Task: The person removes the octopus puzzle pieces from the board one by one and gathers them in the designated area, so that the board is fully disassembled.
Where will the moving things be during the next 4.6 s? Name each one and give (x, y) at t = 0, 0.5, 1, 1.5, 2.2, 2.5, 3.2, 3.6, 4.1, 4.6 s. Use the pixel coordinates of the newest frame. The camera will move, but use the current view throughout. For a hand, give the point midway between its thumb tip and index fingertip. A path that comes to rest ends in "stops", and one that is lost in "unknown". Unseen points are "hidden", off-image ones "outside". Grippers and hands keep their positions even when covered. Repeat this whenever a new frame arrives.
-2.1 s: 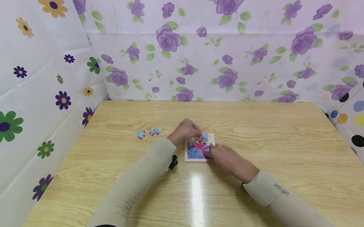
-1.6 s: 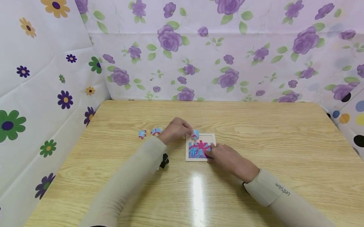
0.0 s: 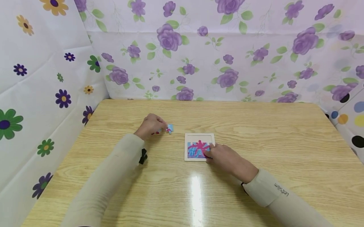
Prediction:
left hand: (166, 126) (165, 127) (163, 128) (164, 128) (177, 133) (181, 137) (186, 142) stops
right hand: (203, 157) (203, 157) (203, 156) (201, 154) (197, 153) (197, 153) (196, 156) stops

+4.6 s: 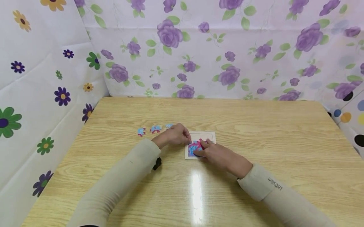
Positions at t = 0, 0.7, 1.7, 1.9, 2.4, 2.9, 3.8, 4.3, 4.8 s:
blue puzzle piece with pink tentacle: (193, 144) (193, 144) (193, 142) (193, 140) (184, 139) (172, 139) (153, 141) (145, 144) (141, 144)
left hand: (189, 142) (189, 141) (189, 136) (188, 135) (179, 134) (167, 134) (148, 136) (141, 139) (138, 139)

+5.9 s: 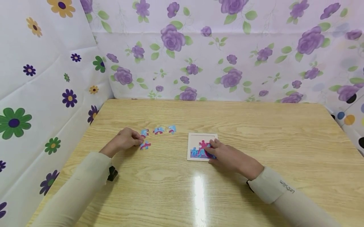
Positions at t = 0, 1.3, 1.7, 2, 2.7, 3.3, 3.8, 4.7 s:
left hand: (142, 140) (170, 136) (183, 138) (190, 140) (197, 144) (197, 144) (197, 144) (199, 140)

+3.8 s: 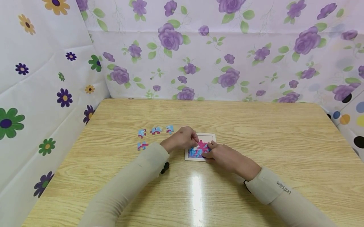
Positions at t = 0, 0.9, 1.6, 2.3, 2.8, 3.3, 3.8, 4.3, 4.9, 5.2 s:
mostly pink puzzle piece: (201, 145) (202, 143) (188, 139) (168, 140) (159, 142) stops
left hand: (195, 144) (197, 140) (183, 135) (163, 136) (155, 138) (151, 138) (152, 137) (152, 138) (162, 137) (171, 137)

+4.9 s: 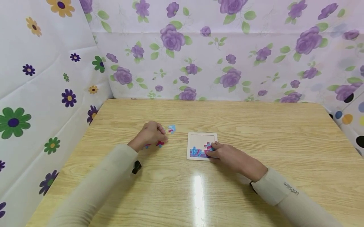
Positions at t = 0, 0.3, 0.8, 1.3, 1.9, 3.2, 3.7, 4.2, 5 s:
pink and blue striped puzzle piece: (209, 146) (209, 146) (209, 146) (209, 146) (209, 146) (212, 145) (212, 145) (207, 141) (182, 137)
left hand: (164, 137) (174, 137) (188, 140) (200, 145) (203, 146) (204, 146) (205, 144) (200, 140) (175, 136)
right hand: (207, 155) (209, 156) (212, 159) stops

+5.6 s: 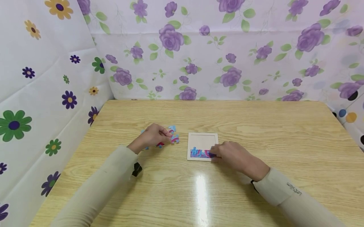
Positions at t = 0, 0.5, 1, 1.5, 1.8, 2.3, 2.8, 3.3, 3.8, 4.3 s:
left hand: (169, 138) (168, 139) (168, 140) (168, 140) (168, 140) (173, 140) (185, 144) (191, 147) stops

